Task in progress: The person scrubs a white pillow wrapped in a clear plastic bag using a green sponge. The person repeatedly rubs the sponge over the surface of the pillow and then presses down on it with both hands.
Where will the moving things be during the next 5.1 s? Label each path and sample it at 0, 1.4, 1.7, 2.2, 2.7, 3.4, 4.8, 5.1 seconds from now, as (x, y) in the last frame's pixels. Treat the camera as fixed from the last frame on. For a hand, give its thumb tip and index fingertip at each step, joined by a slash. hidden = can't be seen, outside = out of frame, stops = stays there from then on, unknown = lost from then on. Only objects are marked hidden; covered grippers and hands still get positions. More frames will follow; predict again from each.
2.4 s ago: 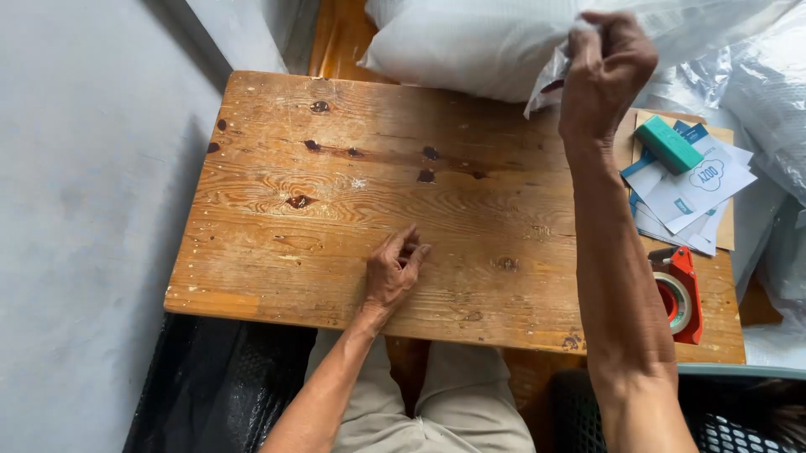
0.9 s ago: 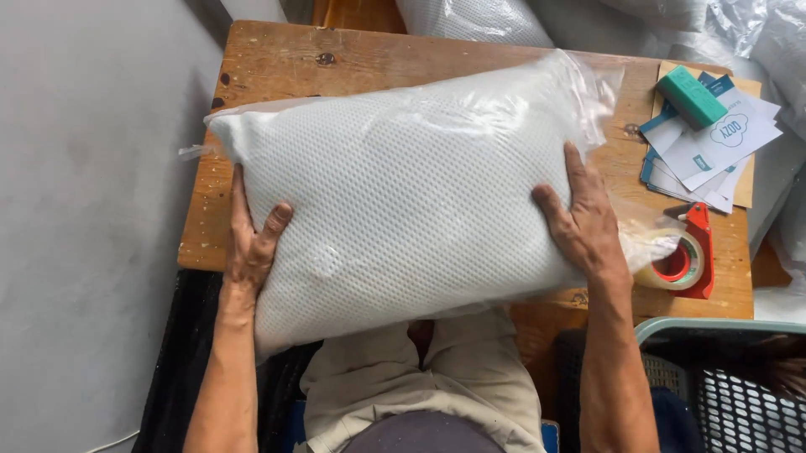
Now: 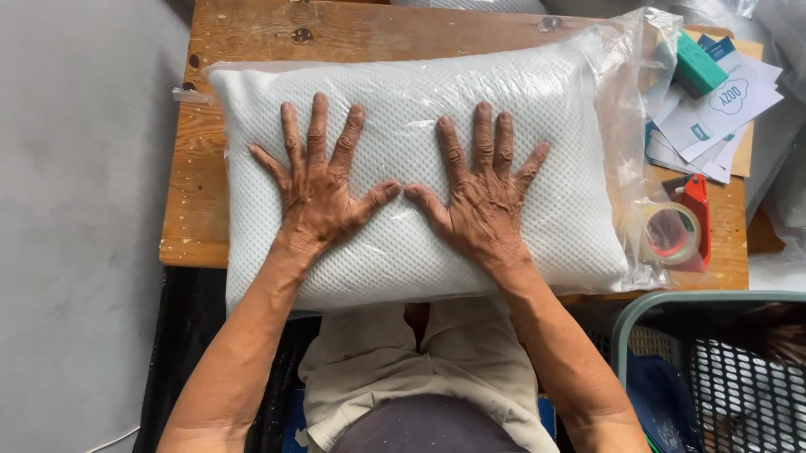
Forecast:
white pillow in clear plastic bag: (422, 176) (440, 162) (441, 160) (428, 166) (422, 188) (419, 181) (435, 175) (421, 175)
green scrubbing sponge: (691, 63) (703, 56) (693, 62) outside (559, 55) (573, 91) (444, 197) (624, 181)
left hand: (398, 189)/(359, 109) (435, 206)/(416, 110) (434, 199)/(414, 105) (454, 182)/(423, 76) (450, 214)/(412, 116) (449, 207)/(406, 107) (403, 170)/(393, 91) (448, 171)/(402, 86)
right hand: (409, 189)/(446, 119) (695, 70)/(713, 57) (690, 95)/(714, 79) outside (564, 78)/(560, 70) (552, 123)/(565, 74) (437, 238)/(420, 189) (601, 199)/(624, 166)

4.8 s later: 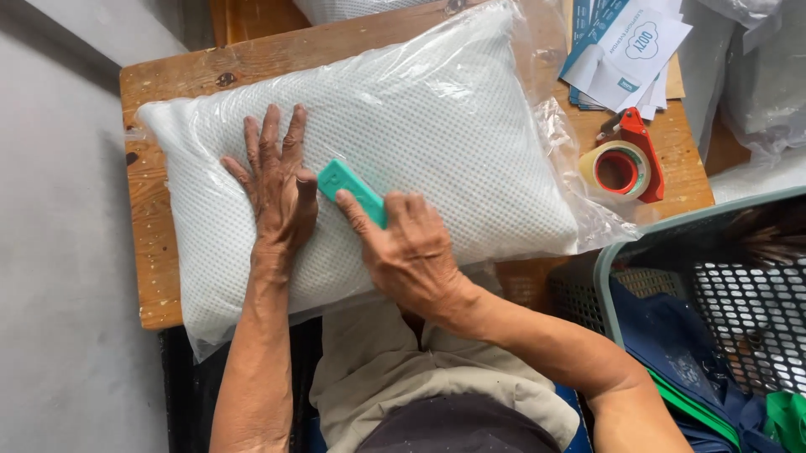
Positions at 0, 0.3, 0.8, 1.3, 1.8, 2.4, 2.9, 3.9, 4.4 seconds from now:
green scrubbing sponge: (353, 194) (541, 133) (580, 140) (370, 170) (568, 142) (540, 170) (370, 237) (402, 249) (569, 187)
left hand: (318, 179)/(299, 109) (368, 169)/(306, 101) (372, 168)/(310, 102) (329, 168)/(299, 104) (353, 159)/(306, 102) (357, 162)/(309, 101) (350, 159)/(307, 102) (353, 144)/(314, 94) (359, 149)/(316, 92)
right hand: (377, 234)/(340, 193) (533, 156)/(545, 118) (573, 158)/(588, 127) (393, 210)/(362, 171) (558, 165)/(592, 120) (533, 192)/(553, 149) (394, 262)/(378, 234) (394, 261)/(390, 249) (560, 215)/(576, 175)

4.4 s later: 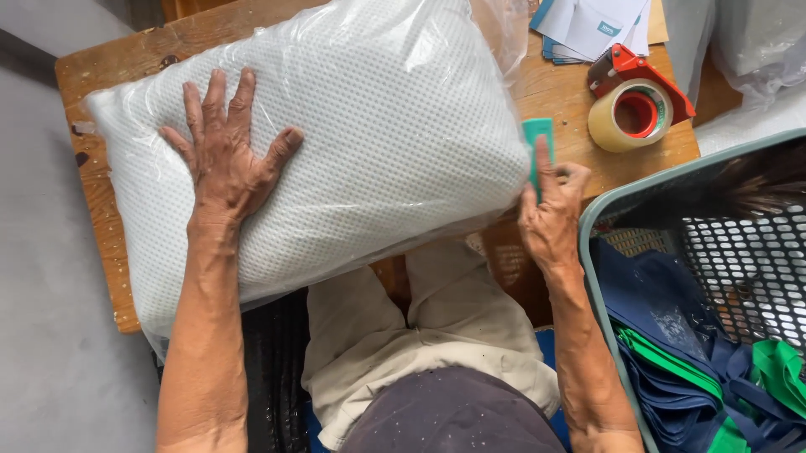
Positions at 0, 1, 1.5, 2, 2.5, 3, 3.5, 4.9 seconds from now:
white pillow in clear plastic bag: (315, 157) (316, 152) (315, 151) (302, 157) (297, 161) (306, 156) (301, 156) (292, 166)
green scrubbing sponge: (539, 154) (457, 7) outside (517, 121) (520, 131) (573, 135) (564, 196) (368, 172)
left hand: (297, 133)/(249, 71) (416, 144)/(367, 37) (420, 145)/(371, 45) (427, 153)/(381, 50) (426, 152)/(373, 50) (419, 141)/(359, 45) (418, 139)/(355, 41) (379, 215)/(358, 120)
right hand: (532, 184)/(544, 140) (461, 37)/outside (471, 13)/outside (533, 122)/(493, 107) (522, 157)/(515, 111) (567, 164)/(587, 103) (539, 228)/(573, 179) (379, 191)/(378, 128)

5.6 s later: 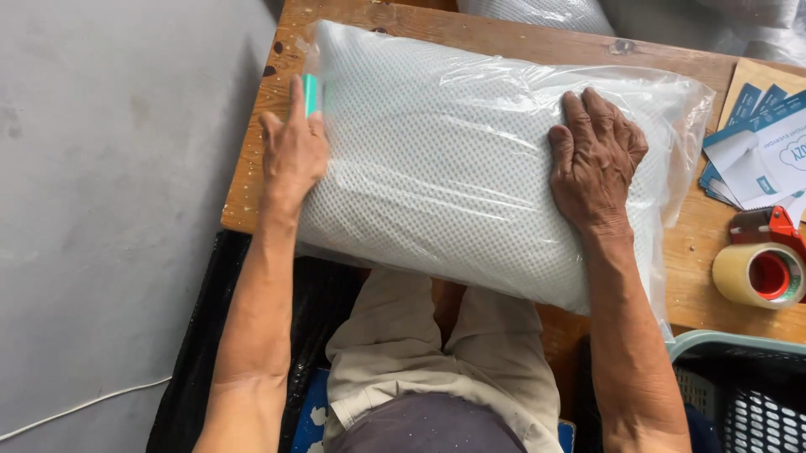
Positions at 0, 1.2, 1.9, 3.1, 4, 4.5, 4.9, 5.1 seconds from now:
white pillow in clear plastic bag: (485, 164) (471, 165) (473, 169) (463, 174) (457, 177) (455, 168) (470, 165) (480, 163)
green scrubbing sponge: (309, 97) (268, 168) (278, 191) (246, 220) (243, 191) (560, 163) (304, 89) (279, 77)
left hand: (315, 111)/(291, 76) (267, 178)/(254, 159) (293, 200)/(259, 175) (267, 233)/(225, 221) (260, 204)/(220, 183) (550, 193)/(568, 145) (319, 93)/(317, 86) (285, 91)/(260, 64)
right hand: (558, 129)/(568, 97) (564, 135)/(572, 101) (564, 134)/(571, 101) (567, 131)/(575, 100) (566, 133)/(574, 101) (574, 145)/(590, 108) stops

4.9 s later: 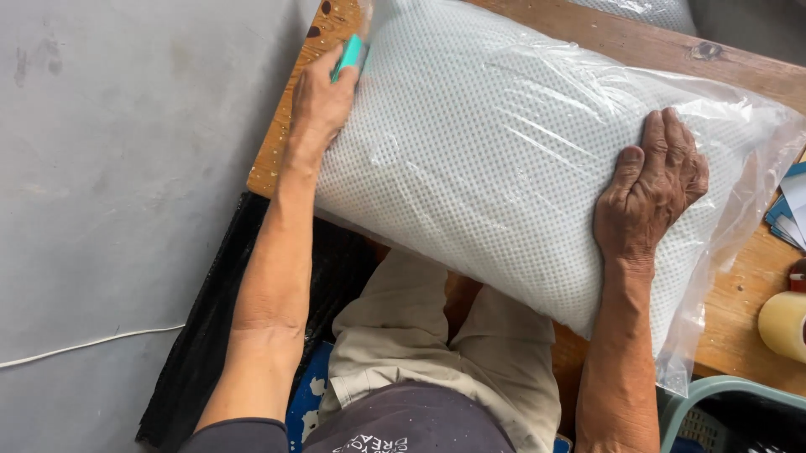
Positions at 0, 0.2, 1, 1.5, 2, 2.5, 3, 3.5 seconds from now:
white pillow in clear plastic bag: (514, 164) (524, 163) (541, 172) (520, 160) (525, 176) (508, 161) stops
green scrubbing sponge: (348, 58) (323, 42) (374, 38) (671, 73) (403, 14) outside (338, 29) (296, 241)
left hand: (362, 64)/(362, 56) (327, 58)/(305, 26) (375, 40)/(376, 65) (652, 98)/(661, 87) (388, 19)/(385, 34) outside (340, 43)/(333, 14) (300, 227)/(319, 217)
right hand: (635, 148)/(652, 114) (639, 152)/(659, 113) (635, 158)/(657, 121) (647, 171)/(669, 132) (631, 160)/(649, 123) stops

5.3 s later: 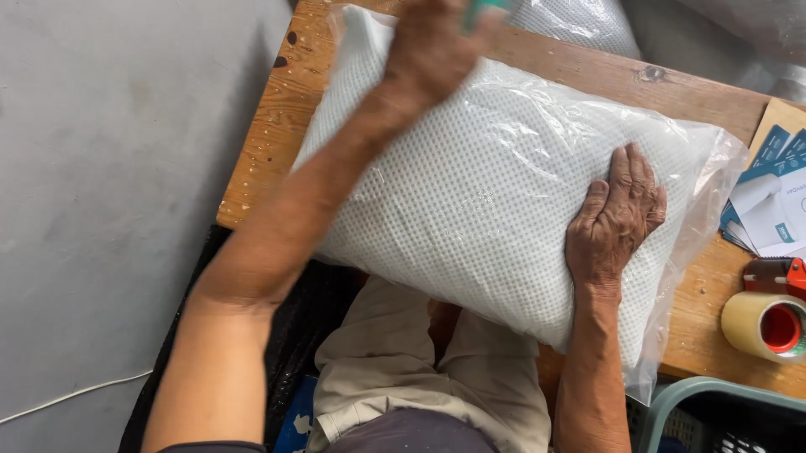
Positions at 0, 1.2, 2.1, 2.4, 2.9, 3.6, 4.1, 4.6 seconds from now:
white pillow in clear plastic bag: (497, 182) (471, 184) (463, 195) (470, 206) (452, 200) (458, 217) (458, 217) (472, 221)
green scrubbing sponge: (484, 11) (602, 148) (555, 219) (290, 156) (536, 298) (246, 265) (349, 297) (566, 403)
left hand: (550, 30)/(552, 22) (571, 167)/(603, 127) (528, 222)/(559, 201) (297, 163)/(288, 140) (517, 291)/(528, 289) (271, 278)/(216, 261) (316, 293)/(287, 214) (374, 222)/(366, 150)
right hand: (602, 183)/(618, 149) (686, 218)/(692, 176) (670, 234)/(666, 168) (653, 230)/(654, 165) (650, 227)/(658, 168) (566, 221)/(623, 162) (374, 284)/(347, 291) (581, 415)/(567, 382)

